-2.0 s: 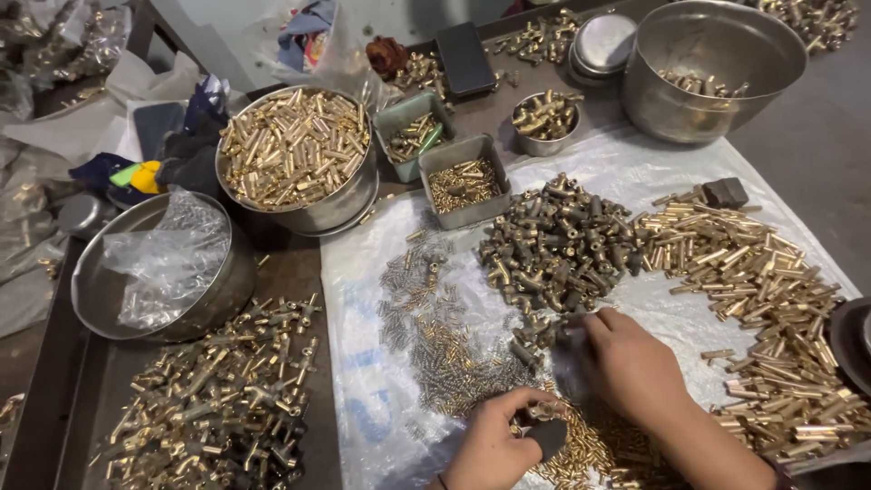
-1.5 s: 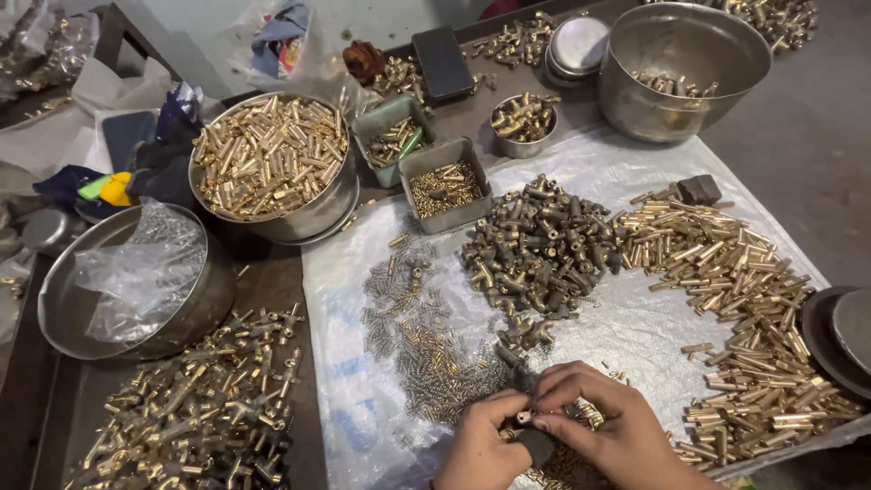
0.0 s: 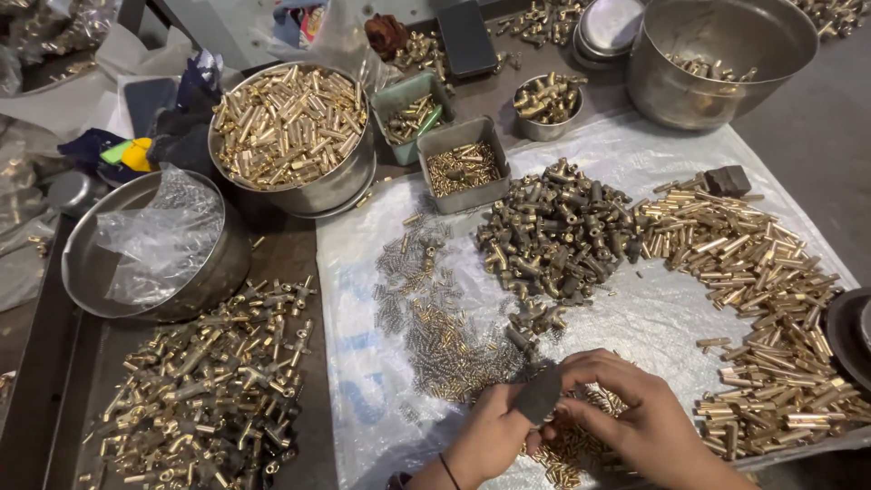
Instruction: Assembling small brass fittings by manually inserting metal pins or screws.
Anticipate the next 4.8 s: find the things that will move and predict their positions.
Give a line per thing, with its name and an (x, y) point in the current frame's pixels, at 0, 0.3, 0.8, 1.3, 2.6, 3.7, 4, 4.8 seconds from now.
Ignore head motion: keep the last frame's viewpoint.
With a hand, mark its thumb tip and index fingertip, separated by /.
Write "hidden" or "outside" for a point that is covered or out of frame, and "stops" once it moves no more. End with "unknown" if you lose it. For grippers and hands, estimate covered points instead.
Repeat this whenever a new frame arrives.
bunch of brass T-fittings: (548, 412) (545, 413) (525, 392) (512, 415) hidden hidden hidden hidden
left hand: (551, 396)/(562, 413) (541, 373)/(560, 415) (520, 379)/(541, 377) (504, 362)/(532, 392) (302, 349)/(300, 306) (522, 414)/(543, 373) (538, 417)/(553, 396) (548, 410)/(557, 382)
right hand: (566, 416)/(561, 391) (569, 406)/(562, 380) (581, 389)/(573, 367) (557, 406)/(554, 391) (538, 339)/(541, 318) (571, 393)/(572, 363) (576, 416)/(568, 388) (583, 387)/(570, 375)

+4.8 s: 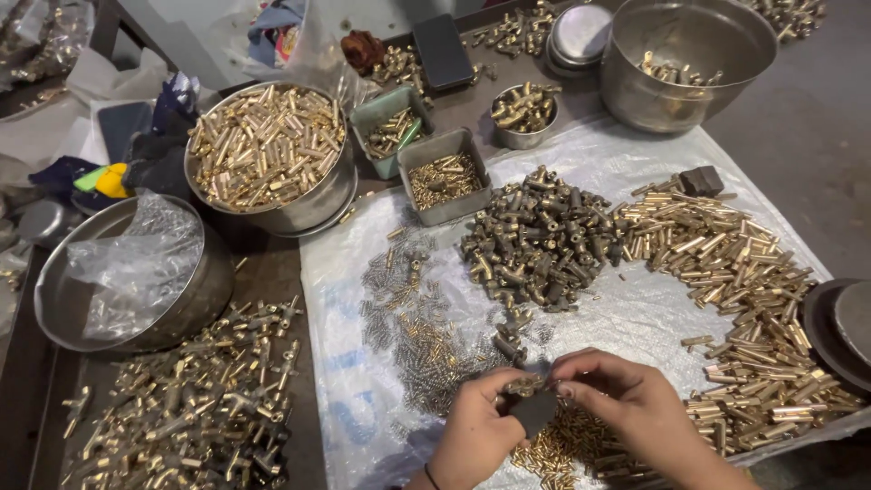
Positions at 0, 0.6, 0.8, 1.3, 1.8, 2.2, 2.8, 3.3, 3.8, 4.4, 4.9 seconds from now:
bunch of brass T-fittings: (525, 388) (535, 401) (540, 400) (543, 406) (528, 398) (528, 410) (533, 422) (513, 413) (503, 414) (510, 419) (498, 397)
left hand: (538, 415)/(546, 386) (549, 428)/(559, 392) (560, 429)/(569, 395) (555, 435)/(572, 415) (546, 423)/(555, 394) (546, 438)/(555, 414) (539, 435)/(547, 427) (517, 402)/(533, 407) (492, 365)/(520, 414) (497, 398)/(513, 402) (491, 371)/(500, 396)
right hand: (572, 390)/(559, 378) (557, 404)/(553, 387) (599, 369)/(591, 347) (657, 356)/(651, 335) (569, 392)/(560, 376) (593, 383)/(571, 354) (548, 412)/(538, 391) (593, 372)/(599, 357) (536, 404)/(522, 386) (528, 422)/(520, 396) (529, 374)/(524, 354)

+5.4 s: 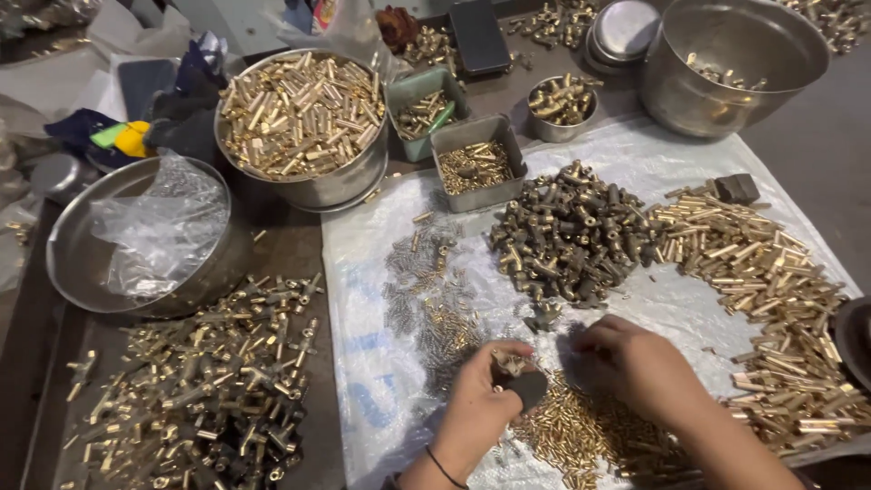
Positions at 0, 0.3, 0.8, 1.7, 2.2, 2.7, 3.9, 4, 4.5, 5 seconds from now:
bunch of brass T-fittings: (510, 363) (522, 368) (526, 386) (524, 373) (526, 382) (524, 372) (529, 418) (529, 413) (509, 395) (520, 360)
left hand: (530, 392)/(537, 358) (526, 399)/(543, 372) (541, 406)/(552, 382) (546, 388)/(554, 375) (548, 393)/(554, 386) (534, 399)/(548, 376) (538, 384)/(562, 390) (540, 388)/(555, 394) (520, 368)/(533, 372) (506, 313)/(544, 349)
right hand: (579, 370)/(573, 341) (566, 348)/(567, 328) (555, 383)/(547, 361) (708, 305)/(714, 290) (670, 311)/(669, 290) (564, 380)/(549, 361) (555, 403)/(528, 346) (584, 349)/(577, 302) (678, 284)/(675, 269) (650, 281)/(652, 270)

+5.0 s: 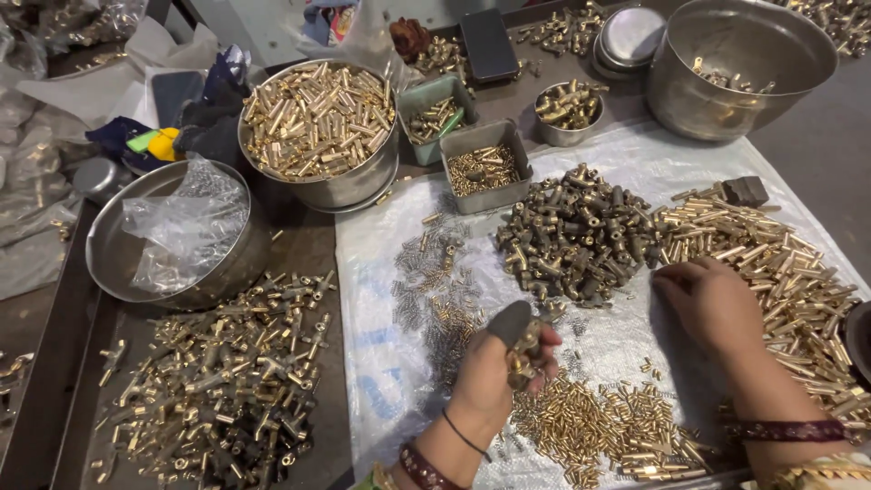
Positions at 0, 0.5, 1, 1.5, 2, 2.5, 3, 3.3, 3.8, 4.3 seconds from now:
bunch of brass T-fittings: (525, 357) (540, 379) (539, 378) (539, 385) (529, 373) (520, 351) (523, 348) (535, 355) (538, 368) (533, 354)
left hand: (512, 310)/(549, 347) (529, 331)/(559, 365) (529, 329)/(549, 356) (532, 342)/(553, 363) (528, 341)/(538, 374) (542, 365)/(550, 337) (532, 374)/(545, 351) (543, 374)/(560, 353) (550, 387)/(565, 357) (554, 373)/(570, 355)
right hand: (660, 285)/(662, 274) (577, 369)/(572, 353) (570, 376)/(570, 358) (565, 383)/(565, 367) (560, 317)/(559, 296) (553, 328)/(547, 309) (576, 328)/(571, 311) (576, 361)/(572, 346) (568, 370)/(563, 355) (646, 324)/(648, 299)

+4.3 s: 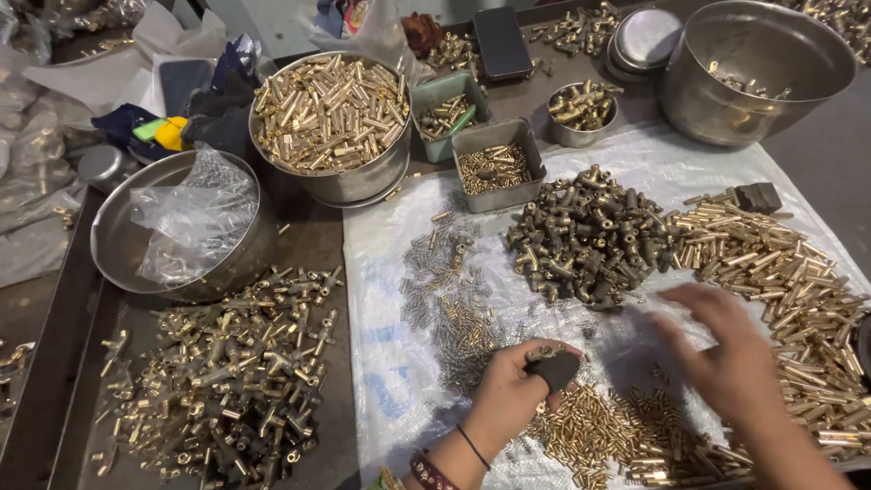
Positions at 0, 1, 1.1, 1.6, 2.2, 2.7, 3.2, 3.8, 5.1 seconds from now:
bunch of brass T-fittings: (543, 355) (555, 370) (557, 373) (552, 403) (531, 380) (539, 391) (540, 397) (542, 389) (537, 382)
left hand: (563, 375)/(580, 357) (561, 389)/(570, 364) (562, 397)/(573, 371) (568, 379)/(578, 388) (533, 337)/(556, 363) (533, 345)/(555, 363) (536, 358)/(553, 372) (535, 340)/(570, 363) (534, 335)/(551, 361)
right hand: (657, 328)/(658, 303) (587, 354)/(577, 338) (589, 354)/(579, 339) (583, 387)/(570, 364) (591, 374)/(588, 351) (564, 385)/(562, 367) (565, 387)/(564, 371) (585, 352)/(586, 339) (564, 374)/(567, 355)

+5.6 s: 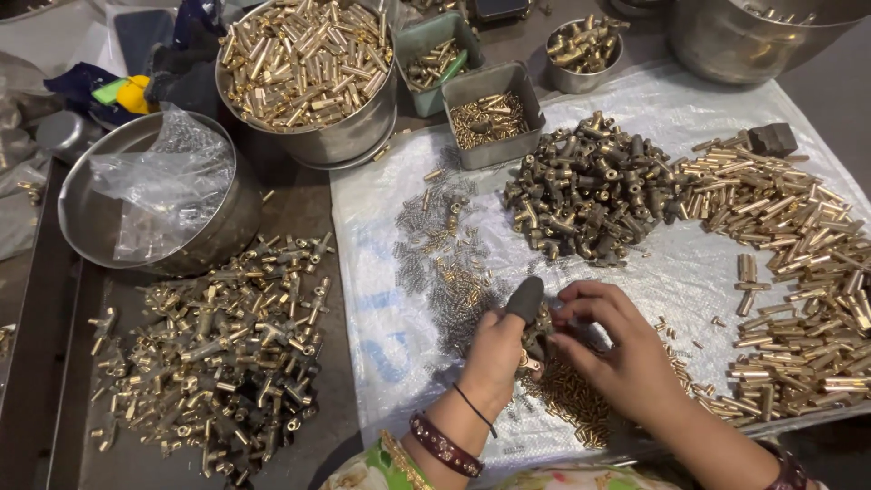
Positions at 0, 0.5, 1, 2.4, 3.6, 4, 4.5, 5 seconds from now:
bunch of brass T-fittings: (536, 340) (502, 313) (525, 334) (533, 356) (542, 367) stops
left hand: (527, 293)/(542, 318) (482, 267)/(518, 296) (510, 279)/(541, 317) (537, 306)/(551, 326) (540, 303)/(577, 347) (534, 291)/(587, 319) (530, 297)/(565, 325) (544, 301)/(591, 307)
right hand: (560, 341)/(570, 314) (608, 316)/(601, 300) (579, 311)/(577, 294) (562, 343)/(565, 324) (558, 339)/(554, 332) (566, 329)/(557, 338) (559, 333)/(544, 331) (564, 337)/(552, 331)

